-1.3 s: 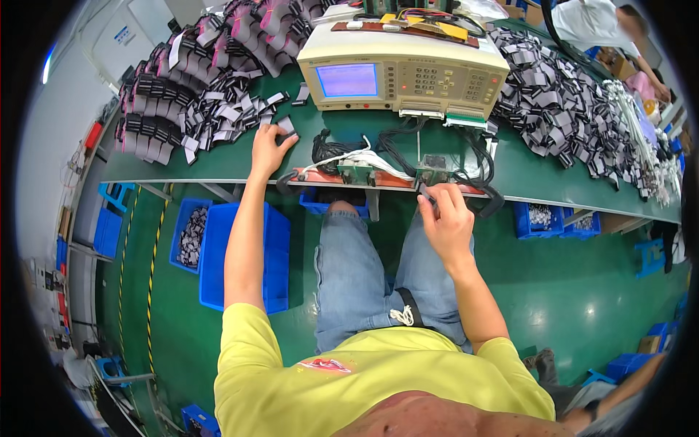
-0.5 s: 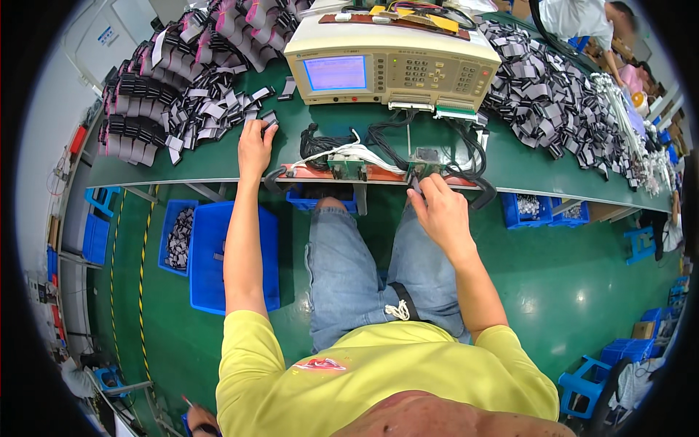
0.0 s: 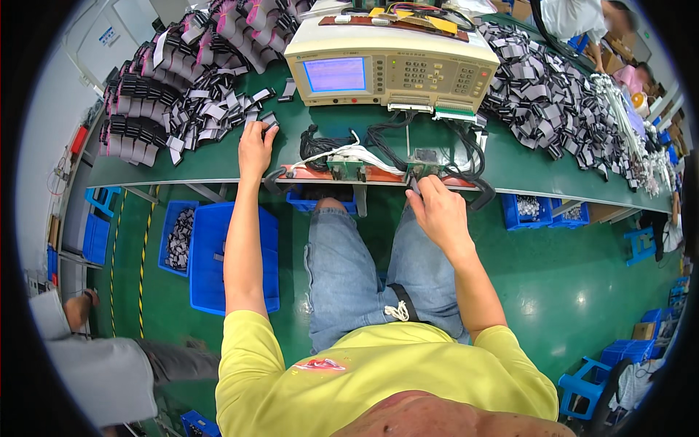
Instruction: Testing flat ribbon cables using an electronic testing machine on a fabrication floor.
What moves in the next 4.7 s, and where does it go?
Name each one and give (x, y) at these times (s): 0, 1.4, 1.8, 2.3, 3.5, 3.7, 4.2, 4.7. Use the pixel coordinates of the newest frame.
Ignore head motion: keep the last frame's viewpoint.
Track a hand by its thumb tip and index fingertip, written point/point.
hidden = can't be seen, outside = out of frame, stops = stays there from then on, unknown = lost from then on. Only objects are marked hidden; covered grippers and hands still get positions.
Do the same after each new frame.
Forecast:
short grey ribbon cable with black connectors: (415, 185) (548, 90) hidden hidden hidden hidden hidden hidden
short grey ribbon cable with black connectors: (269, 121) (264, 126) (256, 130) (399, 252) (409, 232) (412, 218) (413, 186) (411, 183)
left hand: (276, 127)/(265, 128) (268, 131)/(260, 133) (262, 129)/(255, 128) (407, 264)/(398, 247) (396, 243)/(387, 234) (399, 224)/(386, 218) (397, 190)/(392, 178) (396, 187)/(390, 175)
right hand: (410, 193)/(423, 195) (543, 96)/(551, 79) (474, 230)/(476, 220) (406, 259)/(405, 248) (424, 240)/(431, 230) (427, 225)/(437, 220) (434, 188)/(443, 182) (433, 185)/(442, 181)

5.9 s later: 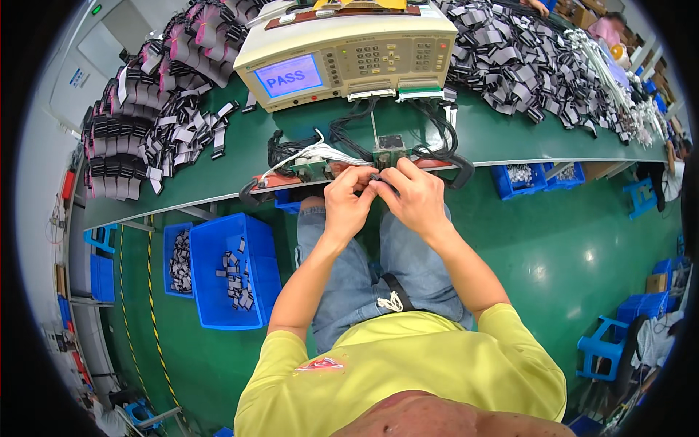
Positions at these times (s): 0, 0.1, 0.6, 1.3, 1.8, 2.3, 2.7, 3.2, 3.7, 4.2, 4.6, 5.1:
short grey ribbon cable with black connectors: (376, 178) (376, 175) (379, 171) (376, 170) (373, 173) (388, 173) (394, 174) (390, 172) (389, 174) (388, 173) (439, 197) (531, 40)
short grey ribbon cable with black connectors: (250, 103) (250, 103) (250, 103) (250, 103) (250, 103) (250, 103) (250, 103) (256, 119) (248, 153) stops
left hand: (375, 183)/(373, 170) (377, 182)/(373, 170) (379, 180)/(372, 172) (373, 177)/(369, 169) (368, 182)/(363, 175) (227, 146)/(208, 139) (265, 101)/(248, 90) (260, 130)/(258, 118) (260, 155)/(254, 140) (264, 155)/(255, 137) (248, 160)/(245, 139) (253, 157)/(251, 137)
right hand: (372, 186)/(385, 179) (376, 181)/(386, 178) (381, 176)/(388, 176) (377, 173)/(387, 176) (374, 172)/(389, 170) (384, 180)/(392, 173) (392, 182)/(399, 175) (389, 181)/(396, 173) (388, 179)/(398, 176) (386, 181)/(399, 185) (438, 202)/(454, 210) (523, 48)/(529, 30)

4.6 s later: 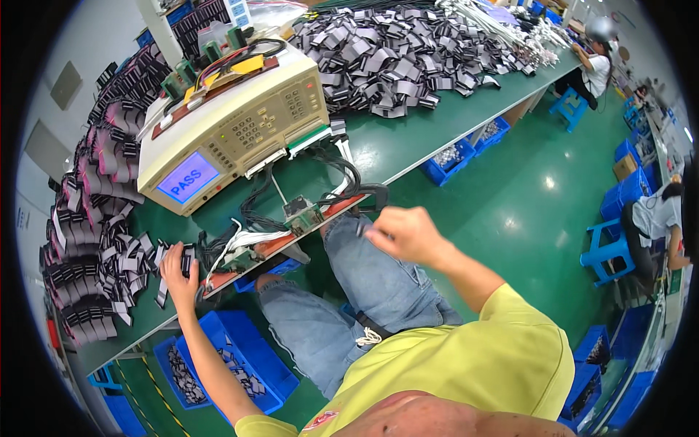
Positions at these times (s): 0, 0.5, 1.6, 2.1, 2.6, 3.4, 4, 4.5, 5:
short grey ribbon cable with black connectors: (368, 229) (399, 33) hidden hidden hidden hidden hidden hidden hidden
short grey ribbon cable with black connectors: hidden hidden (151, 245) (288, 283) (330, 291) (337, 294) (327, 271) (309, 234) (307, 235)
left hand: (192, 263)/(180, 245) (194, 259)/(185, 241) (159, 242)/(156, 239) (277, 269)/(269, 262) (327, 306)/(326, 293) (330, 304)/(322, 298) (316, 286)/(306, 286) (301, 249)/(290, 242) (298, 250)/(288, 242)
right hand: (368, 235)/(387, 234) (394, 45)/(394, 25) (382, 154)/(382, 152) (333, 313)/(317, 287) (338, 284)/(329, 267) (345, 296)/(349, 286) (344, 265)/(347, 254) (327, 220)/(332, 211) (324, 221)/(331, 213)

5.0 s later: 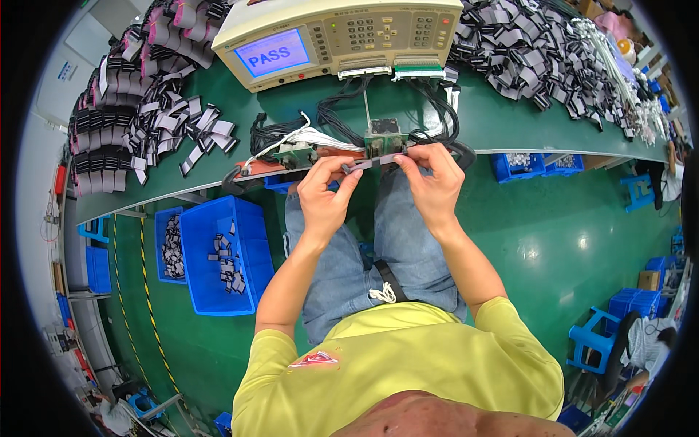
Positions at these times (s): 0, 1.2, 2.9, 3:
left hand: (358, 173)/(351, 160) (372, 178)/(369, 163) (372, 166)/(364, 159) (372, 166)/(364, 159)
right hand: (399, 156)/(411, 153) (369, 182)/(378, 172) (374, 160)/(384, 159) (374, 160)/(384, 159)

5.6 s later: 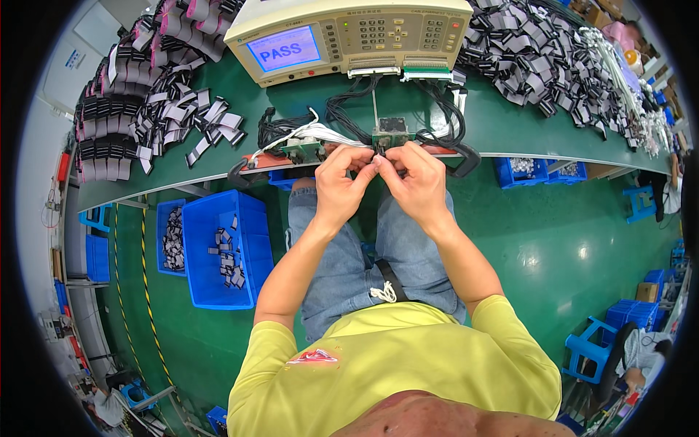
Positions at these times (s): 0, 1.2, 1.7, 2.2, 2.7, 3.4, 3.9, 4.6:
short grey ribbon cable with black connectors: (229, 120) (229, 120) (229, 120) (229, 120) (229, 120) (229, 120) (240, 116) (237, 97)
right hand: (379, 158)/(389, 160) (381, 164)/(390, 161) (380, 159)/(387, 158) (380, 159)/(386, 158) (381, 162)/(389, 159) (382, 154)/(397, 157) (390, 167)/(399, 157) (383, 172)/(397, 168)

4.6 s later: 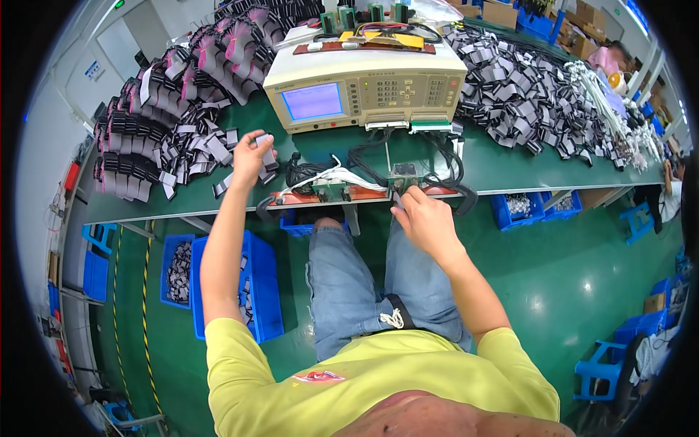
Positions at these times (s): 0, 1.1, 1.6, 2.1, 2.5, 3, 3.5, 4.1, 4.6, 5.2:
short grey ribbon cable with black connectors: (398, 200) (464, 225) (545, 118) hidden hidden hidden hidden hidden hidden hidden
short grey ribbon cable with black connectors: (263, 140) (252, 149) (250, 151) (275, 188) (384, 233) (393, 222) (391, 208) (395, 211) (392, 200) (392, 195)
left hand: (271, 139)/(261, 132) (258, 148)/(254, 141) (257, 150)/(252, 143) (286, 186)/(267, 175) (361, 227)/(348, 213) (378, 231)/(373, 220) (373, 213)/(369, 199) (379, 216)/(376, 203) (377, 207)/(370, 194) (377, 203)/(371, 191)
right hand: (395, 211)/(407, 207) (463, 236)/(475, 238) (538, 126)/(549, 114) (435, 242)/(438, 225) (408, 239)/(405, 226) (415, 226)/(421, 215) (414, 209)/(421, 199) (415, 216)/(419, 201) (414, 199)/(423, 193) (412, 191)/(423, 189)

